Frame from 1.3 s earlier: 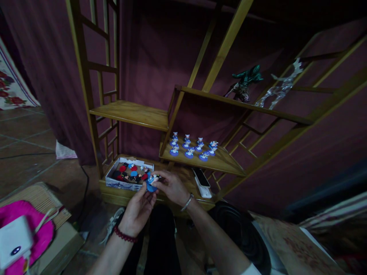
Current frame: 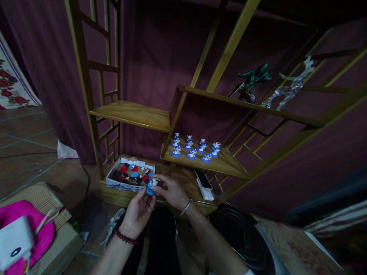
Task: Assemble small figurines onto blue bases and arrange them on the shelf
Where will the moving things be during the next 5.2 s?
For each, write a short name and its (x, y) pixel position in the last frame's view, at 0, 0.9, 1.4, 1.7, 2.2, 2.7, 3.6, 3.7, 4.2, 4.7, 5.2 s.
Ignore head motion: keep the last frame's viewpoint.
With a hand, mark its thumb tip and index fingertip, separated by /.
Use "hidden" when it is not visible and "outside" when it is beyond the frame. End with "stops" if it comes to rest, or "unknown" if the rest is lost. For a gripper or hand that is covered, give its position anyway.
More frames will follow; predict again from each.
blue and white figurine on light blue base: (152, 186) (153, 185) (155, 184) (156, 184) (161, 186) (160, 188) (157, 187) (156, 187) (153, 187) (154, 185) (157, 185)
left hand: (147, 188)/(150, 186) (148, 187)/(152, 185) (150, 187)/(153, 183) (151, 187)/(154, 182) (154, 190)/(158, 184) (154, 195)/(155, 187) (152, 193)/(152, 188) (150, 192)/(151, 186) (147, 193)/(147, 188) (150, 192)/(149, 187) (153, 193)/(151, 187)
right hand: (153, 188)/(150, 178) (153, 188)/(150, 178) (157, 187)/(155, 180) (158, 188)/(157, 182) (163, 190)/(161, 185) (162, 191)/(159, 186) (159, 190)/(155, 184) (157, 189)/(154, 178) (153, 189)/(151, 186) (155, 189)/(153, 184) (157, 195)/(156, 184)

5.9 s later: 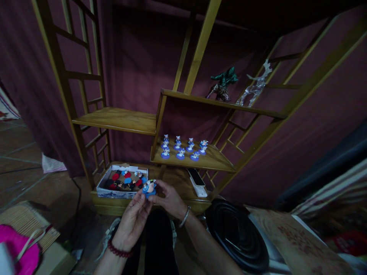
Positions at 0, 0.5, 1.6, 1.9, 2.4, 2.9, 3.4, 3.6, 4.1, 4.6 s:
blue and white figurine on light blue base: (150, 189) (149, 190) (146, 188) (149, 188) (155, 190) (160, 191) (161, 197) (159, 199) (157, 206) (164, 201)
left hand: (145, 196)/(142, 192) (145, 197)/(144, 190) (141, 195)/(140, 191) (144, 195)/(143, 191) (151, 197)/(149, 192) (157, 198)/(153, 190) (160, 203)/(157, 195) (160, 206)/(157, 198) (158, 211)/(154, 201) (164, 208)/(161, 198)
right hand: (149, 199)/(148, 189) (149, 195)/(148, 188) (144, 200)/(144, 189) (147, 199)/(148, 189) (153, 201)/(153, 188) (157, 202)/(158, 186) (162, 201)/(161, 187) (160, 202)/(158, 192) (157, 207)/(155, 200) (162, 214)/(161, 195)

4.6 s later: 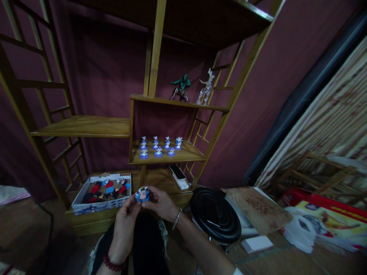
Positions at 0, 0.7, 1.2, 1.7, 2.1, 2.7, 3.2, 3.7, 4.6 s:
blue and white figurine on light blue base: (143, 195) (151, 190) (165, 183) (177, 173) (178, 170) (171, 171) (168, 171) (167, 168) (143, 181)
left hand: (142, 201)/(140, 194) (150, 195)/(147, 189) (165, 185)/(161, 181) (176, 176)/(174, 173) (178, 171)/(176, 170) (171, 173)/(169, 170) (167, 172)/(165, 171) (166, 169)/(165, 167) (143, 183)/(140, 179)
right hand: (141, 207)/(140, 191) (150, 201)/(149, 190) (164, 191)/(163, 184) (176, 181)/(174, 175) (178, 177)/(175, 169) (187, 150)/(187, 149) (183, 147)/(182, 146) (180, 152)/(178, 150) (145, 181)/(143, 179)

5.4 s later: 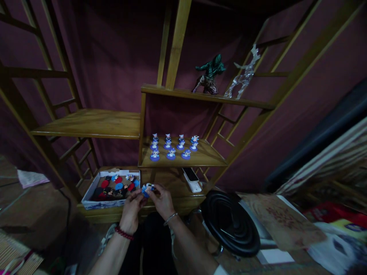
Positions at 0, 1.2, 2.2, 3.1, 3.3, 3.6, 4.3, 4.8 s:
blue and white figurine on light blue base: (147, 189) (192, 183) (216, 158) (209, 148) (209, 147) (208, 147) (205, 147) (204, 147)
left hand: (145, 194)/(143, 190) (190, 186)/(191, 183) unknown
right hand: (148, 191)/(148, 187) (194, 184)/(192, 180) (216, 158)/(215, 158) (209, 149)/(209, 148) (208, 148)/(207, 147) stops

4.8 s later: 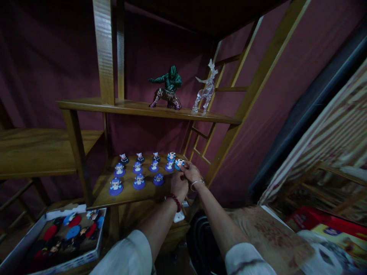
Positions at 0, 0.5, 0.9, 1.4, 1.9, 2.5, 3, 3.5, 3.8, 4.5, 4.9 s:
left hand: (184, 180)/(189, 176) (182, 187)/(189, 184) (177, 196)/(182, 190) (167, 205)/(173, 198) (143, 211)/(154, 202) (140, 212)/(149, 211) (141, 212)/(148, 214) (141, 211)/(149, 212) (141, 212)/(150, 212) (140, 213)/(148, 214) (141, 213)/(148, 216)
right hand: (180, 166)/(182, 163) (182, 166)/(183, 164) (174, 170)/(173, 165) (173, 166)/(174, 162) (147, 160)/(145, 157) (117, 167)/(113, 160) (116, 172)/(113, 164) (115, 171)/(113, 167) (114, 172)/(110, 167) (131, 167)/(128, 159) (135, 171)/(132, 164)

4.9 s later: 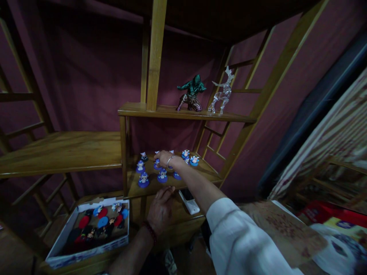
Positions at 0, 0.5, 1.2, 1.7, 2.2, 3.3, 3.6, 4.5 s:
right hand: (158, 167)/(154, 162) (157, 166)/(153, 163) (155, 166)/(152, 163) (157, 158)/(155, 155) (169, 153)/(166, 151) (174, 156)/(169, 152) (176, 155)/(172, 154) (176, 156)/(172, 154)

